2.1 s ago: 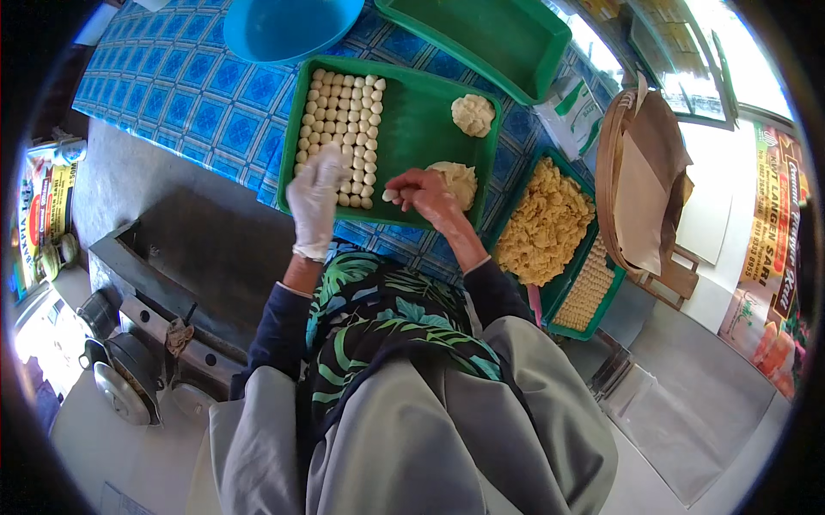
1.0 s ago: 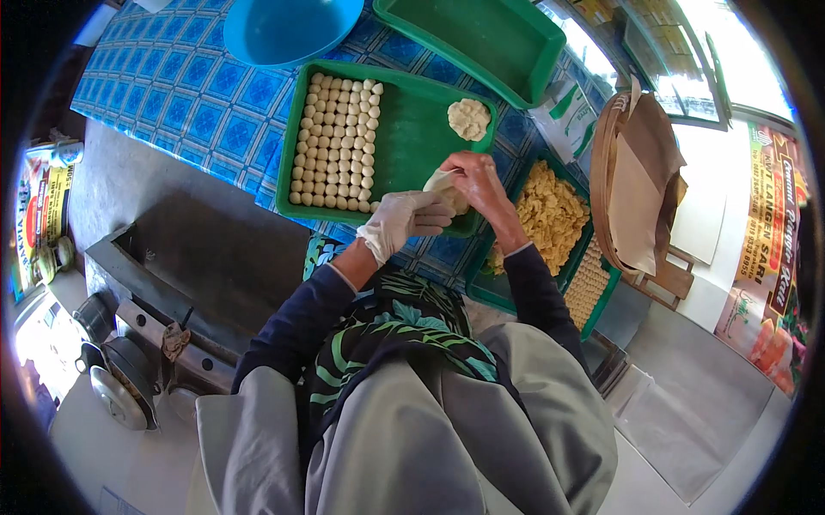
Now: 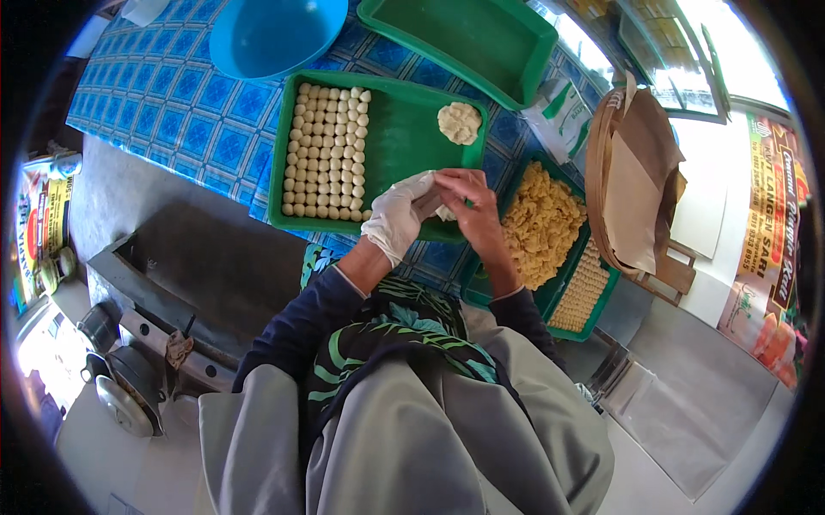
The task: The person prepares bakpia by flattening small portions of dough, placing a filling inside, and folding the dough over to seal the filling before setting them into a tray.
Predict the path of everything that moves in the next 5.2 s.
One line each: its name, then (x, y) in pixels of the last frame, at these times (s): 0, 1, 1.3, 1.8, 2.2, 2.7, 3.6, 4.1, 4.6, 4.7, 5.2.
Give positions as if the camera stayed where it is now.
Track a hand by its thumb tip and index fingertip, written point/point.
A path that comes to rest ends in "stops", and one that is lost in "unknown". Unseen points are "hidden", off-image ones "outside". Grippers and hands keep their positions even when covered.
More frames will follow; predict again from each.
small white dough ball: (431, 188) (412, 173) (412, 176) (379, 174) (400, 183) (414, 187) (408, 190) (410, 192) (407, 190) (408, 192) (387, 192)
left hand: (425, 177)/(437, 173) (401, 170)/(406, 164) (405, 172)/(409, 164) (372, 172)/(379, 160) (394, 180)/(401, 167) (411, 192)/(415, 172) (404, 192)/(408, 183) (394, 185)/(398, 178) (400, 196)/(404, 185) (402, 200)/(402, 182) (340, 183)/(336, 165)
right hand: (447, 193)/(439, 178) (419, 176)/(416, 166) (419, 178)/(417, 170) (465, 154)/(459, 134) (441, 198)/(443, 192) (421, 188)/(421, 180) (413, 189)/(418, 185) (413, 192)/(412, 183) (413, 189)/(412, 182) (410, 189)/(408, 182) (395, 190)/(384, 183)

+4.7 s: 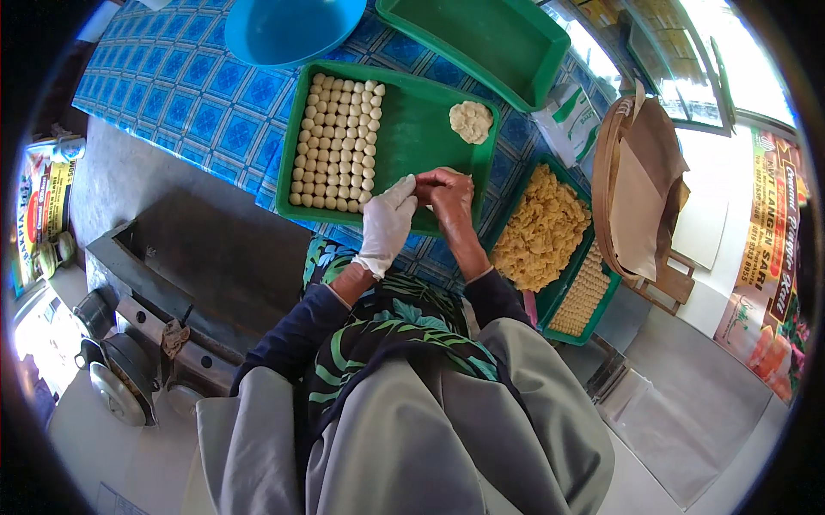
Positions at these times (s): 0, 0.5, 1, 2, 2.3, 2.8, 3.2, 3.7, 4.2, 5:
small white dough ball: (415, 188) (392, 187) (373, 199) stops
small white dough ball: hidden hidden hidden hidden (446, 208) (416, 166) (403, 162) (409, 164) (405, 169) (423, 180)
left hand: (409, 195)/(410, 178) (349, 175)/(345, 157) (298, 165)/(301, 147) (447, 192)/(453, 197) (435, 186)/(446, 189) (407, 168)/(414, 156) (390, 159)/(398, 146) (405, 165)/(408, 159) (402, 167)/(407, 160) (418, 182)/(420, 172)
right hand: (418, 185)/(415, 178) (402, 185)/(391, 178) (389, 197)/(382, 185) (460, 198)/(461, 189) (473, 200)/(466, 198) (456, 154)/(454, 144) (460, 120)/(458, 112) (416, 173)/(416, 163) (454, 196)/(455, 189) (432, 182)/(430, 179)

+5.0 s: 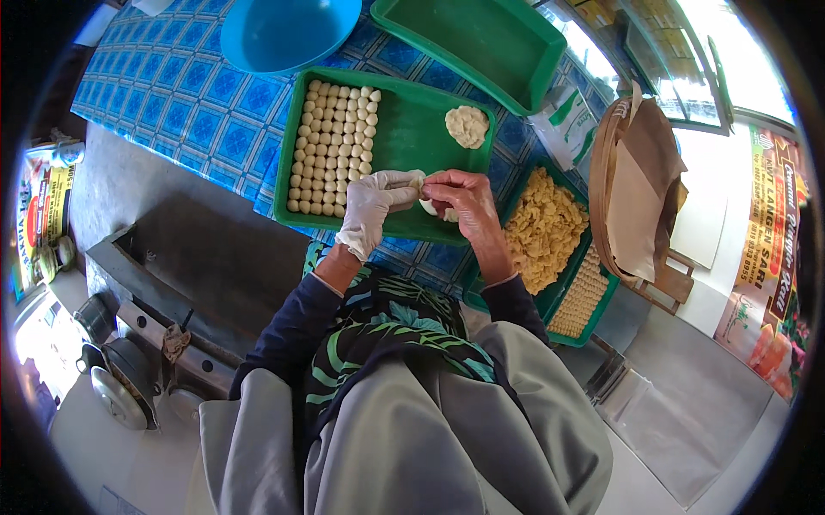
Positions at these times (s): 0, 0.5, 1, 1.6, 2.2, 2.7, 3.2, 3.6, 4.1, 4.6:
small white dough ball: (419, 185) (410, 188) (409, 187) (397, 182) (385, 190) (361, 183) (386, 192) (385, 195) (369, 182) (370, 193)
left hand: (414, 188)/(416, 177) (405, 187)/(409, 180) (406, 197)/(402, 172) (396, 196)/(398, 170) (333, 172)/(332, 154) (360, 184)/(365, 178) (391, 198)/(387, 164) (391, 201)/(389, 177) (366, 173)/(373, 178) (277, 161)/(295, 155)
right hand: (429, 188)/(426, 184) (419, 196)/(421, 187) (421, 184)/(422, 177) (405, 184)/(404, 177) (396, 188)/(389, 176) (444, 198)/(449, 196) (416, 197)/(420, 190) (399, 200)/(400, 188) (388, 184)/(385, 173) (386, 194)/(376, 186)

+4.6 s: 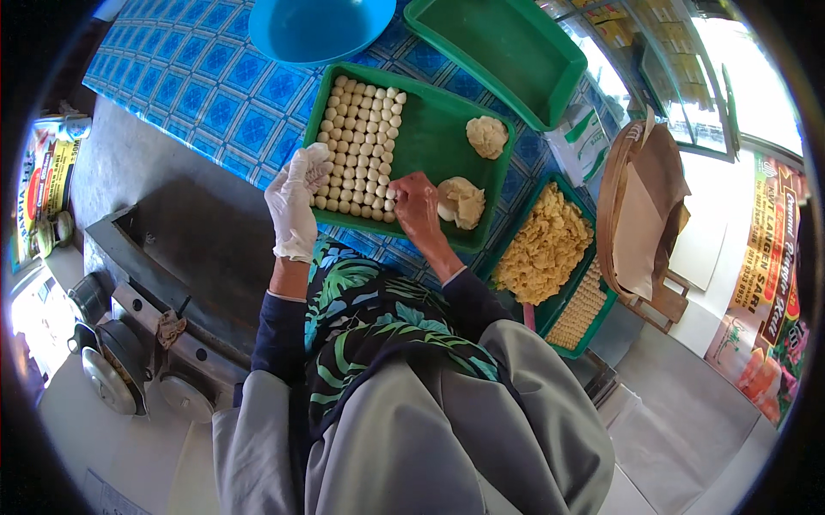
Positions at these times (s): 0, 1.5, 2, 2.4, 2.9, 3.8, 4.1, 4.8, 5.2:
small white dough ball: hidden (475, 197) (438, 172) (432, 169) (443, 180) (432, 173) (426, 181) (415, 176) (422, 182)
left hand: (301, 152)/(319, 148) (461, 198)/(474, 197) (430, 172)/(435, 163) (426, 165)/(431, 154) (438, 176)/(443, 172) (427, 185)/(420, 158) (420, 176)/(421, 165) (409, 174)/(415, 170) (413, 179)/(421, 169)
right hand: (402, 195)/(393, 186) (481, 206)/(482, 199) (501, 137)/(500, 132) (475, 153)/(468, 146) (440, 185)/(443, 176) (438, 175)/(441, 171) (438, 182)/(435, 174) (464, 203)/(465, 195) (458, 202)/(457, 193)

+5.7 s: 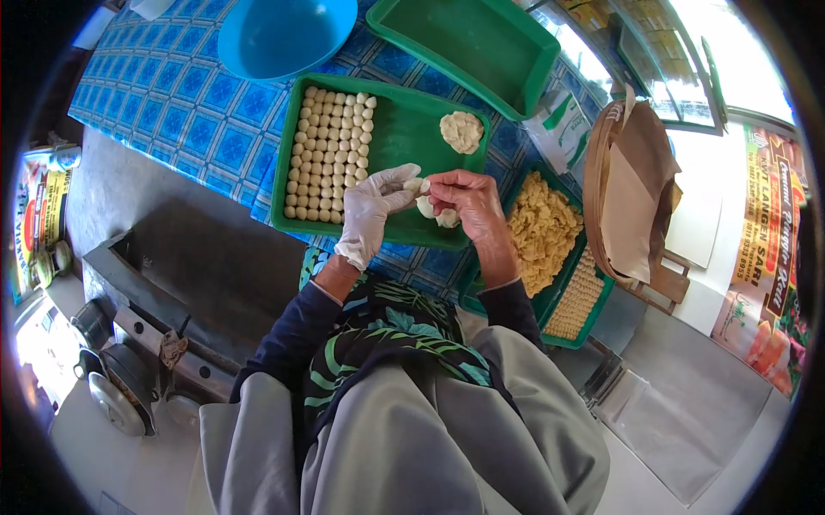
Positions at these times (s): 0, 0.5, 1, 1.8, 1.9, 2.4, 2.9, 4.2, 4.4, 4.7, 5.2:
small white dough ball: (416, 187) (417, 188) (413, 184) (378, 184) stops
left hand: (411, 190)/(413, 175) (410, 192)/(414, 185) (409, 202)/(403, 162) (295, 167)/(296, 145) (290, 172)/(293, 149) (380, 192)/(395, 182) (435, 191)/(451, 201) (401, 168)/(408, 158) (399, 163)/(408, 151) (404, 165)/(407, 158) (412, 176)/(413, 162)
right hand: (434, 185)/(432, 182) (420, 192)/(422, 188) (419, 187)/(418, 180) (390, 178)/(380, 171) (387, 180)/(376, 174) (432, 185)/(436, 176) (457, 197)/(448, 182) (463, 129)/(464, 124) (465, 128)/(466, 122) (432, 161)/(425, 157) (421, 175)/(420, 170)

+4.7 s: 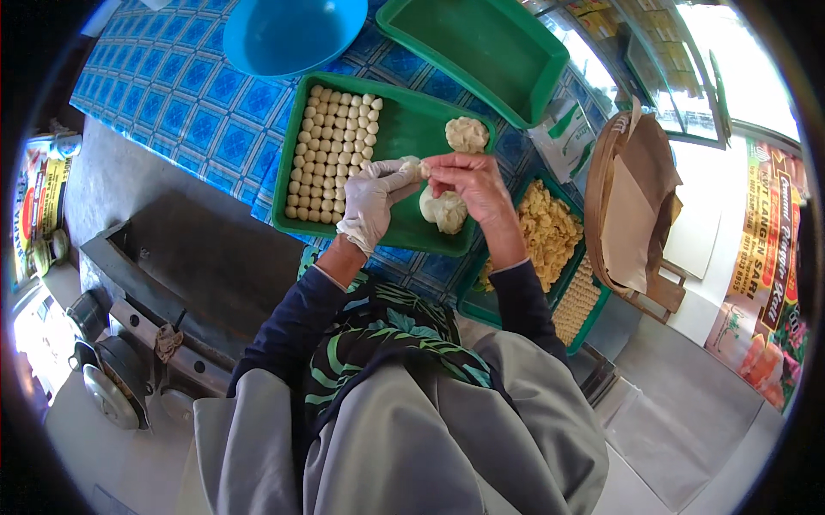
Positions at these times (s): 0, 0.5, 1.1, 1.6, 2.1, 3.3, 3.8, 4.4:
small white dough ball: (415, 169) (421, 180) (415, 185) (415, 181) (395, 175) (356, 174) (386, 185) (386, 193)
left hand: (409, 169)/(412, 162) (416, 181)/(417, 166) (409, 182)/(411, 176) (407, 184)/(409, 169) (384, 169)/(393, 166) (343, 178)/(351, 162) (385, 191)/(387, 174) (378, 188)/(386, 184)
right hand: (437, 167)/(430, 162) (425, 180)/(424, 174) (419, 192)/(426, 190) (430, 181)/(427, 172) (447, 210)/(449, 201) (415, 212)/(411, 207) (397, 188)/(396, 185) (393, 198)/(390, 189)

